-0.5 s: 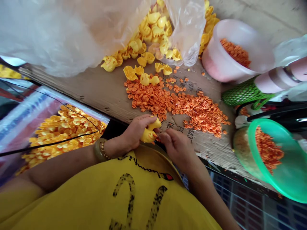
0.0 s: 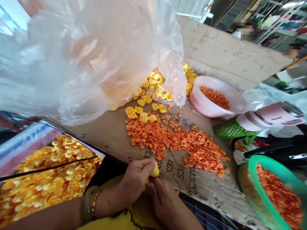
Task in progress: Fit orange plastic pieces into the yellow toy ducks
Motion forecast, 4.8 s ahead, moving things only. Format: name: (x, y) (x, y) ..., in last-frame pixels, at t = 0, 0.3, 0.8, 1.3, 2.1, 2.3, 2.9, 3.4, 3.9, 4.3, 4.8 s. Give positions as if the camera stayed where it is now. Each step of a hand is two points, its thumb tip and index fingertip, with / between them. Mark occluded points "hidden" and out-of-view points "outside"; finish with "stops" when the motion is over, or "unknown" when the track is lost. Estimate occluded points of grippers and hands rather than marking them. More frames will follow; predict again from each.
yellow toy duck shell: (154, 171) (117, 175) hidden hidden hidden hidden hidden hidden hidden hidden hidden
yellow toy duck shell: (147, 118) (147, 118) (159, 114) (148, 175) (149, 169) (148, 170) (148, 171) (146, 171) (146, 172) (151, 174) (161, 177)
left hand: (156, 164)/(150, 176) (121, 169)/(119, 177) (143, 147)/(149, 164) (157, 161)/(159, 164) (153, 154)/(154, 157) (151, 154)/(153, 159) (149, 153)/(153, 160) (148, 154)/(152, 160) (149, 154)/(150, 158) (159, 158)/(154, 158) (170, 159)/(164, 162)
right hand: (147, 185)/(147, 197) (153, 143)/(151, 145) (162, 124)/(158, 116) (171, 149)/(174, 152) (163, 181)/(161, 186) (160, 179)/(155, 181) (162, 177)/(159, 177) (161, 181)/(156, 183) (158, 184)/(153, 183) (155, 185)/(157, 200) (158, 188)/(162, 203)

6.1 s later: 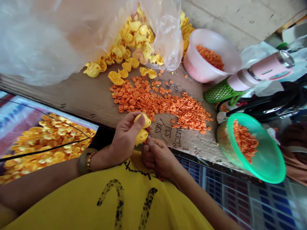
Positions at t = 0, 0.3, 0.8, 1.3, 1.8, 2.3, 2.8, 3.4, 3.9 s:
yellow toy duck shell: (142, 130) (142, 128) (144, 134) (142, 135) (141, 138) (141, 138) (144, 136) (143, 136) (140, 140)
small orange plastic piece: hidden hidden (151, 144) (147, 145) (145, 148) (144, 150) hidden hidden (142, 154)
small orange plastic piece: hidden hidden hidden (151, 134) (149, 138) (147, 142) (147, 142) (144, 142) (145, 144)
left hand: (147, 115)/(145, 117) (144, 113)/(143, 116) (148, 120)/(148, 121) (141, 120)/(146, 124) (138, 120)/(143, 128) (144, 122)/(150, 128) (147, 125)/(152, 130) (147, 127)/(150, 126) (145, 127)/(144, 133)
right hand: (149, 134)/(147, 148) (150, 132)/(146, 149) (173, 119)/(173, 120) (155, 133)/(151, 133) (149, 143)/(142, 146) (160, 136)/(158, 147) (148, 144)/(151, 155) (145, 140)/(148, 154) (145, 142)/(148, 155)

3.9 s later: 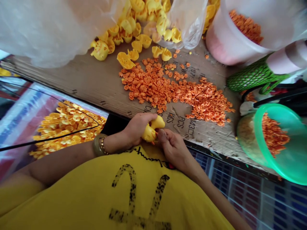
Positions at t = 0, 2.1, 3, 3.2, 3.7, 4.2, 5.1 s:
yellow toy duck shell: (162, 53) hidden (170, 118) (169, 116) (152, 120) (151, 123) (149, 122)
small orange plastic piece: hidden hidden hidden hidden (175, 124) (169, 132) (161, 133)
right hand: (158, 132)/(160, 145) (176, 98)/(173, 101) (190, 99)/(189, 99) (186, 105)/(184, 107) (178, 125)/(178, 125) (174, 131)/(171, 130) (175, 128)/(168, 133)

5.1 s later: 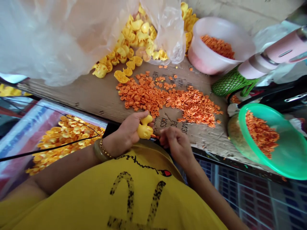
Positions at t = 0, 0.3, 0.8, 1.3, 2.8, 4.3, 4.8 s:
yellow toy duck shell: (145, 128) (144, 130) (152, 128) (151, 125) (146, 133) (108, 106) (99, 123)
small orange plastic piece: (153, 136) (154, 136) (155, 136) (156, 136) hidden hidden (103, 134)
left hand: (149, 112)/(150, 116) (151, 119)/(150, 119) (158, 115)/(157, 117) (155, 114)/(158, 115) (150, 119)/(152, 124) (103, 102)/(108, 106) (95, 115)/(108, 122)
right hand: (165, 130)/(160, 136) (150, 138)/(154, 147) (152, 138)/(156, 149) (185, 119)/(182, 121) (158, 134)/(153, 132) (114, 107)/(118, 113) (115, 79)/(118, 69)

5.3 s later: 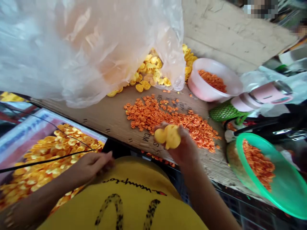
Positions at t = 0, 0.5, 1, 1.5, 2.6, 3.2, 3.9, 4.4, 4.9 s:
yellow toy duck shell: (168, 136) (140, 160) (150, 159) (159, 161) (149, 155) (146, 151) (153, 159) (154, 160) (151, 157)
small orange plastic piece: hidden hidden (179, 143) (183, 146) (171, 151) (161, 151) (165, 147) (167, 146) (169, 143)
right hand: (176, 124)/(163, 125) (164, 134)/(163, 133) (181, 141)/(179, 139) (185, 138)/(181, 146) (173, 147)/(168, 148) (161, 151)/(162, 147) (163, 149)/(164, 147) (166, 147)/(169, 146) (171, 144)/(172, 146)

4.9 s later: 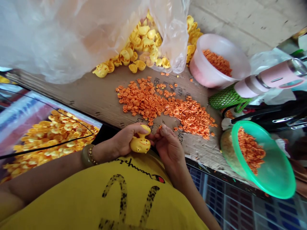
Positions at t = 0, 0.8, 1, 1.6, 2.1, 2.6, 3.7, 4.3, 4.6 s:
yellow toy duck shell: (141, 141) (138, 135) (138, 136) (138, 138) (134, 139) (136, 137) (139, 138) (138, 139) (139, 136)
small orange plastic piece: (160, 127) (149, 141) (149, 141) (146, 144) (145, 142) (144, 140) hidden hidden hidden
left hand: (149, 133)/(149, 130) (139, 121)/(145, 125) (139, 122)/(144, 126) (140, 126)/(144, 128) (139, 126)/(142, 130) (139, 124)/(142, 128) (149, 124)/(146, 125) (146, 125)/(146, 129) (146, 121)/(147, 125)
right hand: (162, 128)/(164, 130) (152, 141)/(154, 138) (152, 141)/(152, 139) (150, 146)/(147, 147) (145, 147)/(141, 150) (148, 144)/(143, 148) (142, 150)/(143, 155) (142, 150)/(144, 156) (140, 147)/(141, 152)

